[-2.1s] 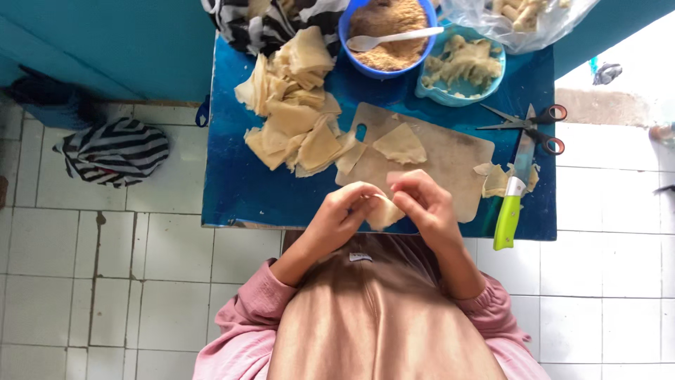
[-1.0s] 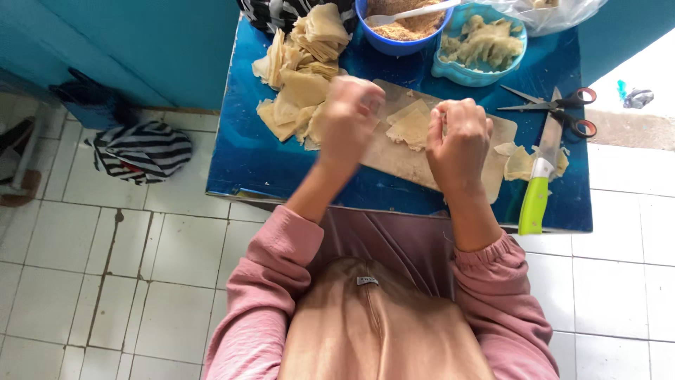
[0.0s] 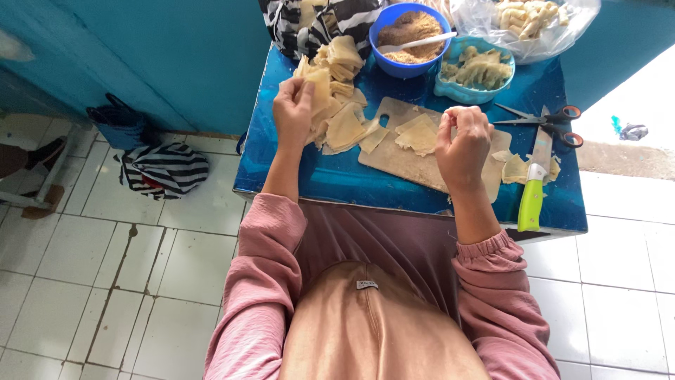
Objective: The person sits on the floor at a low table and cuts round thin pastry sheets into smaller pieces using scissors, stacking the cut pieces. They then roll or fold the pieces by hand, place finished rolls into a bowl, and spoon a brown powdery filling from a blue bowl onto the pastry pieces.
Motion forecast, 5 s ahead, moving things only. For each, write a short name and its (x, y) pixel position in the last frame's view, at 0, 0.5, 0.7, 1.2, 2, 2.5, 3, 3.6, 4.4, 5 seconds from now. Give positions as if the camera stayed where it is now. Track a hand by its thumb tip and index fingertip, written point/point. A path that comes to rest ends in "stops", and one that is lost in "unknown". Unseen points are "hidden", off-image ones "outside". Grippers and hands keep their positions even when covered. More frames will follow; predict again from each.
thin pastry wrapper piece: (316, 89) (306, 83) (313, 83) (420, 184) (413, 239) (409, 234) (404, 232) (392, 229) (400, 214) (407, 183)
left hand: (311, 70)/(308, 68) (296, 73)/(295, 59) (298, 75)/(300, 52) (402, 198)/(409, 176) (412, 250)/(426, 225) (402, 233)/(419, 218) (397, 229)/(414, 212) (379, 230)/(397, 212) (390, 225)/(412, 201) (408, 196)/(420, 174)
right hand: (446, 116)/(447, 117) (450, 115)/(450, 115) (450, 115)/(450, 115) (427, 216)/(437, 205) (415, 255)/(418, 250) (425, 244)/(420, 244) (420, 241)/(420, 233) (396, 249)/(402, 238) (406, 223)/(414, 213) (419, 186)/(420, 180)

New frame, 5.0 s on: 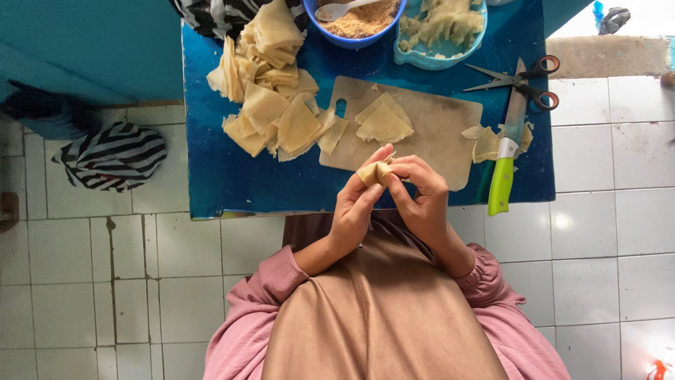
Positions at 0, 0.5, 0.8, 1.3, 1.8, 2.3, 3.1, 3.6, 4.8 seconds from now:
thin pastry wrapper piece: (374, 173) (367, 161) (365, 160) (360, 165) (351, 173) (351, 164) (335, 164) (363, 166) (369, 140)
left hand: (377, 188)/(386, 160) (350, 157)/(369, 143) (336, 152)/(353, 140) (335, 166)/(333, 155) (332, 177)/(333, 159) (324, 154)/(323, 143) (349, 148)/(363, 145) (365, 170)/(365, 156) (347, 138)/(367, 112)
right hand: (387, 175)/(387, 169) (395, 170)/(390, 166) (405, 174)/(404, 167) (387, 163)/(385, 156) (377, 169)/(374, 165) (385, 167)/(385, 163) (354, 168)/(354, 153) (380, 173)/(377, 167) (368, 158)/(367, 146)

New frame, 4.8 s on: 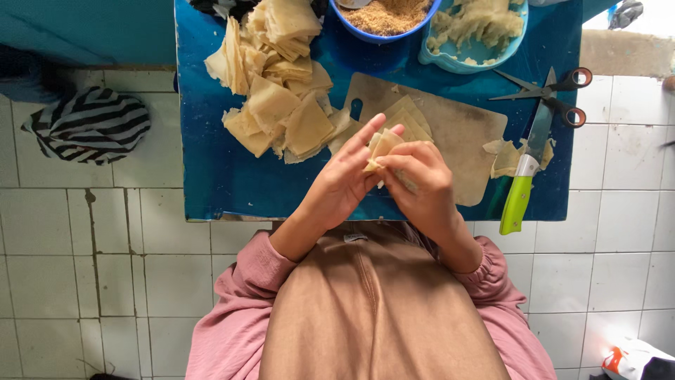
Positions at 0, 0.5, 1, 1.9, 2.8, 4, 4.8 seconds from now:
thin pastry wrapper piece: (384, 150) (375, 152) (397, 166) (401, 154) stops
rounded pastry scrap: hidden (472, 133) (486, 124) stops
left hand: (361, 147)/(382, 116) (357, 145)/(369, 124) (393, 170)/(391, 142) (384, 159)/(383, 139) (381, 161)/(383, 144) (373, 164)/(388, 139) (380, 148)/(390, 129)
right hand: (381, 168)/(382, 158) (493, 123)/(494, 118) (408, 166)/(408, 160) (456, 83)/(468, 66) (439, 140)/(411, 112) (447, 132)/(396, 123) (452, 138)/(407, 125)

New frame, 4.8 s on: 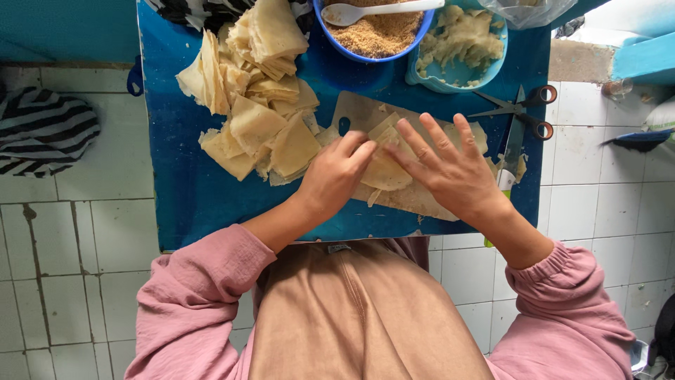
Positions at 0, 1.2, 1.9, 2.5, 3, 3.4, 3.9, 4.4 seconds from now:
white plastic spoon: (380, 9) (380, 9) (380, 9) (380, 9) (380, 9) (380, 9) outside outside
thin pastry wrapper piece: (386, 169) (386, 169) (386, 167) (378, 173) (423, 193) (432, 192) stops
left hand: (363, 163)/(372, 145) (357, 164)/(374, 144) (368, 151)/(359, 141) (351, 139)/(344, 136) (350, 158)/(355, 154) (397, 178)/(394, 178) (399, 175)/(398, 174) (404, 178)/(403, 177)
right hand: (431, 152)/(388, 140) (455, 100)/(455, 79) (431, 137)/(434, 128) (401, 186)/(401, 182) (441, 202)/(436, 189) (429, 19)/outside outside outside

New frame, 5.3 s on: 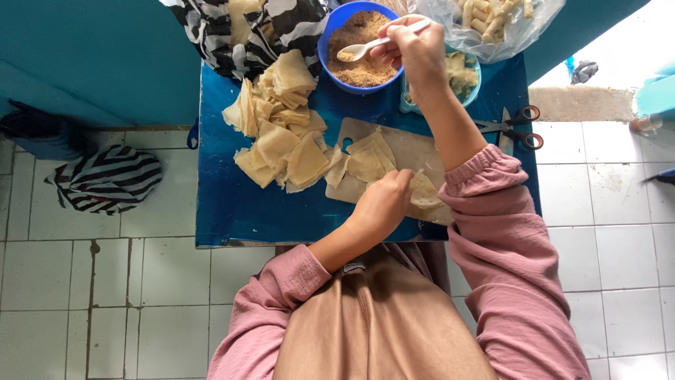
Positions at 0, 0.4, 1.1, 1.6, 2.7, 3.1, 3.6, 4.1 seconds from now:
white plastic spoon: (382, 41) (449, 134) (431, 218) (415, 73) (361, 80) stops
left hand: (407, 192)/(407, 180) (403, 200)/(403, 187) (402, 200)/(400, 186) (407, 198)/(408, 192) (406, 204)/(406, 200) (405, 207)/(413, 194) (401, 218)/(406, 208) (404, 204)/(402, 200)
right hand: (391, 23)/(378, 27) (472, 125)/(461, 126) (443, 235)/(436, 225) (442, 76)/(432, 79) (438, 201)/(437, 191) (421, 211)/(420, 202) stops

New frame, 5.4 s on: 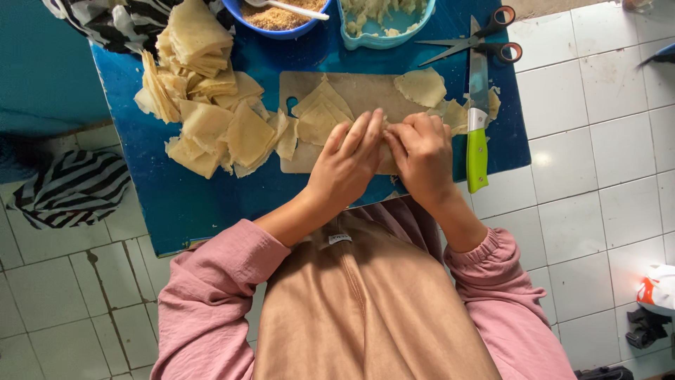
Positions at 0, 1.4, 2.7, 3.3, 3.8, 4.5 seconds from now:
white plastic spoon: (287, 6) (287, 6) outside outside outside (413, 107)
pastry piece with torn strip: (320, 122) (320, 122) (372, 131) stops
left hand: (373, 152)/(374, 126) (314, 89)/(310, 89) (346, 136)/(347, 132) (349, 138)/(348, 133) (360, 134)/(359, 126) (353, 143)/(350, 118)
right hand: (388, 137)/(390, 128) outside (314, 8)/outside outside outside (451, 102)/(426, 94)

